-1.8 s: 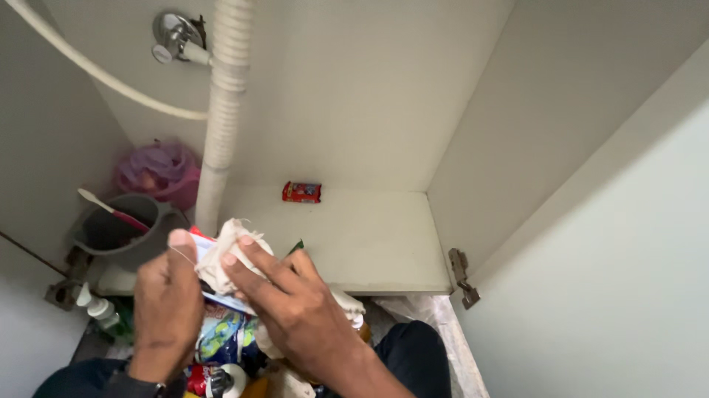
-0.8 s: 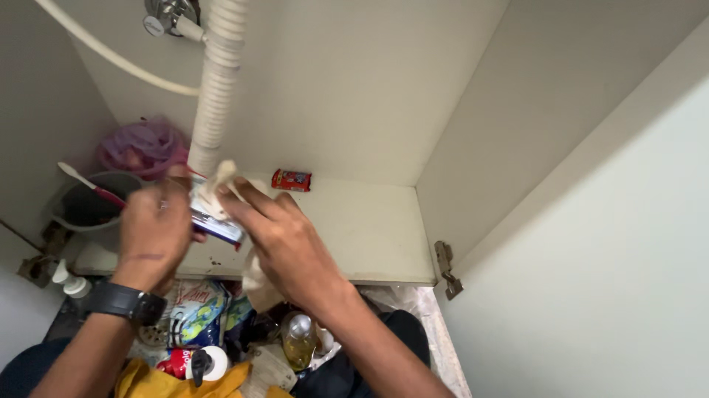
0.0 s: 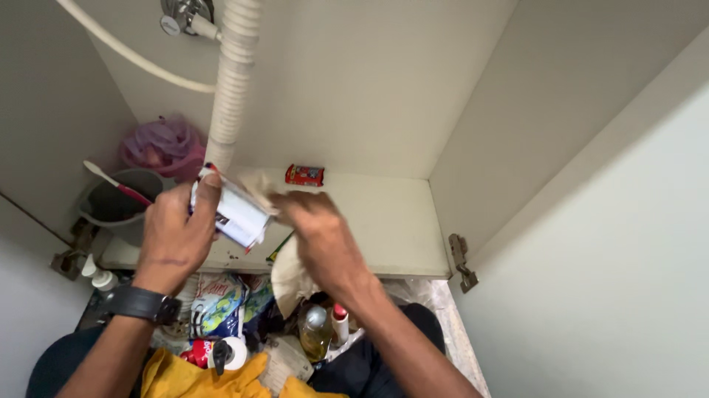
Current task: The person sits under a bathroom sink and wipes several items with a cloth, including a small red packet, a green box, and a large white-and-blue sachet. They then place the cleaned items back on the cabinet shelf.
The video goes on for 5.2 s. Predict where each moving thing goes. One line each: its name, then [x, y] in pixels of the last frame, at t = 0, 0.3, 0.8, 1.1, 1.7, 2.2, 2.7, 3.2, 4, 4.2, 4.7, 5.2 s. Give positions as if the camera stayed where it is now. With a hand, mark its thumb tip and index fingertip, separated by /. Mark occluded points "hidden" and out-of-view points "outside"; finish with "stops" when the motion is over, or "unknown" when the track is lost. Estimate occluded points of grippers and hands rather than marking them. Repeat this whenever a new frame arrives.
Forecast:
off-white cloth: [282, 249] [336, 196] [280, 136] [266, 145] [269, 232] [268, 234] [266, 248] [269, 234] [267, 251] [262, 255] [259, 236] [268, 230]
red packet with white back: [235, 212] [176, 212] [198, 152] [197, 124] [216, 222] [202, 231] [202, 233] [202, 226] [206, 239] [207, 220] [199, 204] [213, 220]
left hand: [213, 175]/[215, 205] [159, 163]/[183, 181] [237, 109]/[239, 76] [220, 62]/[236, 39] [252, 186]/[260, 185] [234, 177]/[233, 194] [241, 186]/[258, 201] [239, 187]/[250, 214] [242, 198]/[255, 216] [244, 215]/[231, 228] [236, 192]/[238, 207] [248, 230]/[237, 217]
right hand: [300, 207]/[271, 191] [364, 161]/[354, 150] [329, 36]/[318, 29] [309, 45]/[296, 32] [266, 149]/[261, 147] [322, 121]/[308, 145] [264, 177]/[260, 169] [298, 156]/[292, 138] [272, 205]/[285, 220] [302, 199]/[315, 213] [259, 226]/[266, 191] [274, 162]/[259, 155]

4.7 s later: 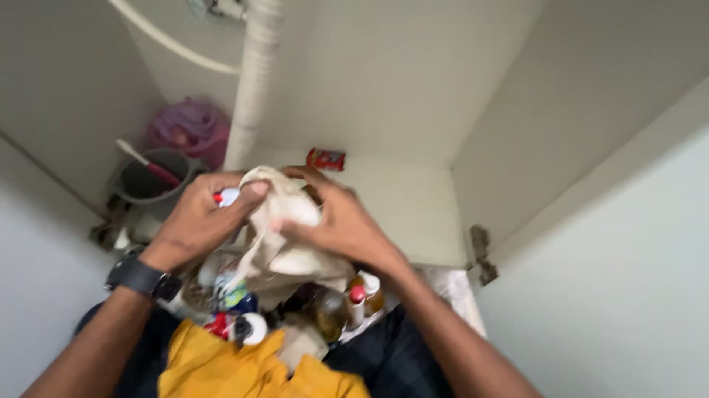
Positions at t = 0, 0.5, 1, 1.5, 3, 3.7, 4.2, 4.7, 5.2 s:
off-white cloth: [286, 234] [298, 229] [308, 216] [308, 220] [247, 212] [311, 239] [385, 354] stops
red packet with white back: [227, 199] [239, 213] [230, 222] [227, 217] hidden [240, 192] [257, 196] [285, 185] [295, 152]
left hand: [262, 188]/[264, 201] [273, 224]/[262, 210] [254, 178]/[257, 181] [264, 205]/[239, 174] [231, 160]/[246, 166] [218, 179]/[211, 168] [233, 183]/[238, 184] [270, 186]/[265, 177] [294, 165]/[291, 141]
right hand: [285, 222]/[291, 186] [301, 159]/[286, 152] [381, 168]/[321, 178] [333, 190]/[363, 165] [256, 206]/[254, 177] [308, 211]/[310, 199] [274, 220]/[280, 198] [289, 194]/[292, 174] [305, 160]/[308, 142]

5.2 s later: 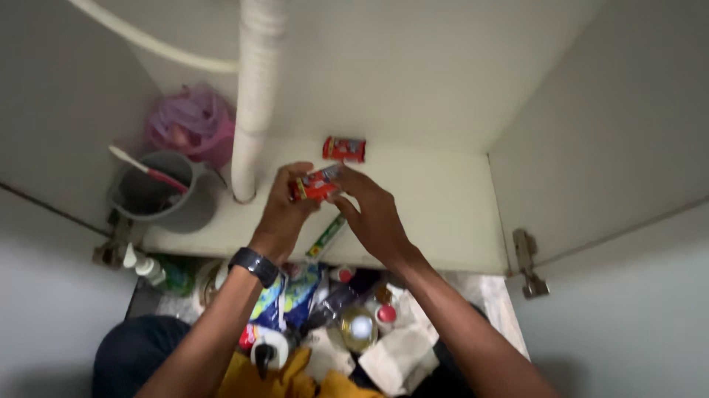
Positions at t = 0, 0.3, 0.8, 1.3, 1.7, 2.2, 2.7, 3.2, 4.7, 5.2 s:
off-white cloth: [399, 352] [399, 352] [399, 352] [399, 352] [399, 352] [399, 352] [399, 352] [399, 352] [399, 352] [414, 355]
red packet with white back: [317, 185] [353, 124] [364, 92] [360, 92] [364, 94] [379, 104] [404, 110] [381, 114] [375, 171] [375, 171]
left hand: [316, 197]/[311, 166] [343, 168]/[342, 137] [361, 148]/[351, 112] [356, 154]/[347, 122] [359, 152]/[345, 118] [370, 162]/[367, 131] [393, 171]/[391, 140] [367, 165]/[362, 138] [358, 251]/[335, 228] [341, 246]/[325, 239]
right hand: [331, 198]/[333, 175] [362, 150]/[363, 136] [366, 119]/[366, 109] [361, 126]/[359, 119] [368, 130]/[370, 114] [370, 141]/[377, 119] [398, 158]/[399, 134] [375, 158]/[380, 125] [382, 272]/[397, 280] [426, 324]/[414, 275]

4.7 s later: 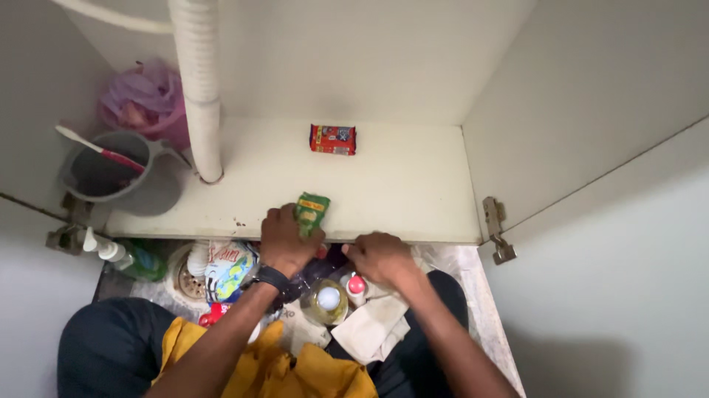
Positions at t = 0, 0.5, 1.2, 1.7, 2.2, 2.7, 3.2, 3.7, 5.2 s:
off-white cloth: [374, 323] [381, 323] [313, 182] [290, 176] [311, 187] [283, 177] [303, 195] [348, 177] [331, 221]
green Vim soap packet: [309, 216] [297, 219] [270, 224] [241, 228] [241, 198] [241, 167] [267, 172] [289, 213] [278, 242]
left hand: [320, 233]/[296, 211] [302, 229]/[288, 223] [245, 187]/[282, 176] [217, 178]/[254, 182] [223, 175]/[261, 186] [237, 185]/[265, 173] [251, 188]/[288, 186] [261, 178]/[304, 187] [302, 235]/[301, 203]
right hand: [344, 252]/[361, 260] [390, 300]/[380, 254] [257, 251]/[240, 214] [243, 250]/[234, 214] [239, 251]/[233, 223] [250, 224]/[245, 198] [270, 215]/[288, 161] [324, 135]/[328, 131] [278, 177]/[302, 149]

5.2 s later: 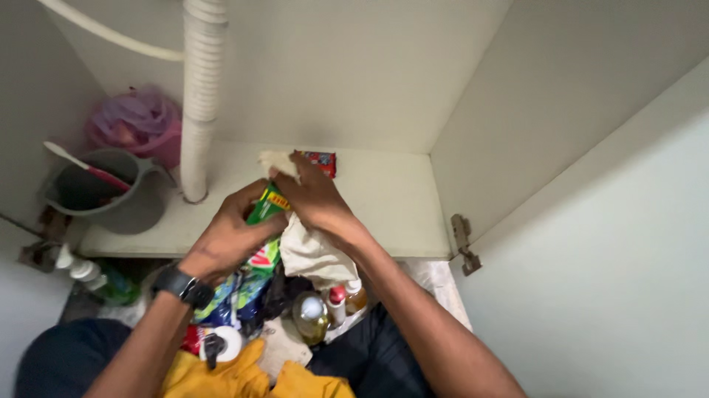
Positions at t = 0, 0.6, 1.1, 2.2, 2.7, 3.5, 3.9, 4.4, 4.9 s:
off-white cloth: [310, 238] [265, 181] [284, 180] [291, 168] [306, 191] [258, 156] [238, 164] [232, 179] [251, 209]
green Vim soap packet: [267, 227] [255, 222] [259, 213] [257, 199] [248, 197] [249, 200] [238, 216] [209, 149] [222, 178]
left hand: [289, 218]/[289, 195] [251, 171]/[275, 174] [251, 169]/[276, 171] [239, 166]/[270, 170] [223, 168]/[260, 166] [232, 171]/[265, 161] [219, 168]/[246, 156] [203, 148]/[234, 155] [211, 152]/[234, 145]
right hand: [271, 169]/[291, 152] [272, 186]/[265, 158] [291, 192]/[266, 164] [290, 174]/[273, 141] [306, 167]/[293, 143] [258, 166]/[257, 146] [245, 176]/[246, 147] [233, 201]/[235, 180] [242, 172]/[257, 148]

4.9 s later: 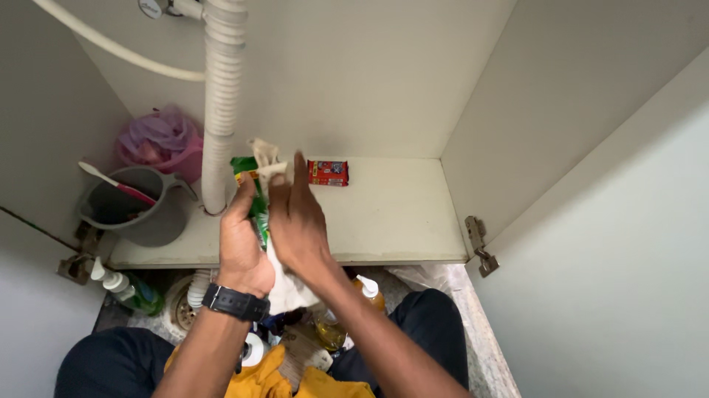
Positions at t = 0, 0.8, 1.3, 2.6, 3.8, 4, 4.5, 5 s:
off-white cloth: [279, 227] [319, 280] [307, 292] [236, 222] [259, 278] [282, 270] [310, 248] [317, 248]
green Vim soap packet: [254, 199] [232, 198] [246, 203] [252, 178] [254, 198] [264, 208] [243, 206] [228, 202]
left hand: [244, 175]/[264, 167] [237, 184]/[216, 176] [241, 192]/[242, 189] [233, 193]/[269, 176] [243, 194]/[290, 176] [277, 214]/[293, 188] [267, 234]/[251, 182] [249, 224]/[236, 173]
right hand: [270, 192]/[282, 168] [305, 198]/[299, 221] [273, 200]/[280, 206] [247, 242]/[235, 192] [269, 208]/[282, 183] [262, 198]/[285, 164] [322, 203]/[324, 176] [341, 209]/[312, 198]

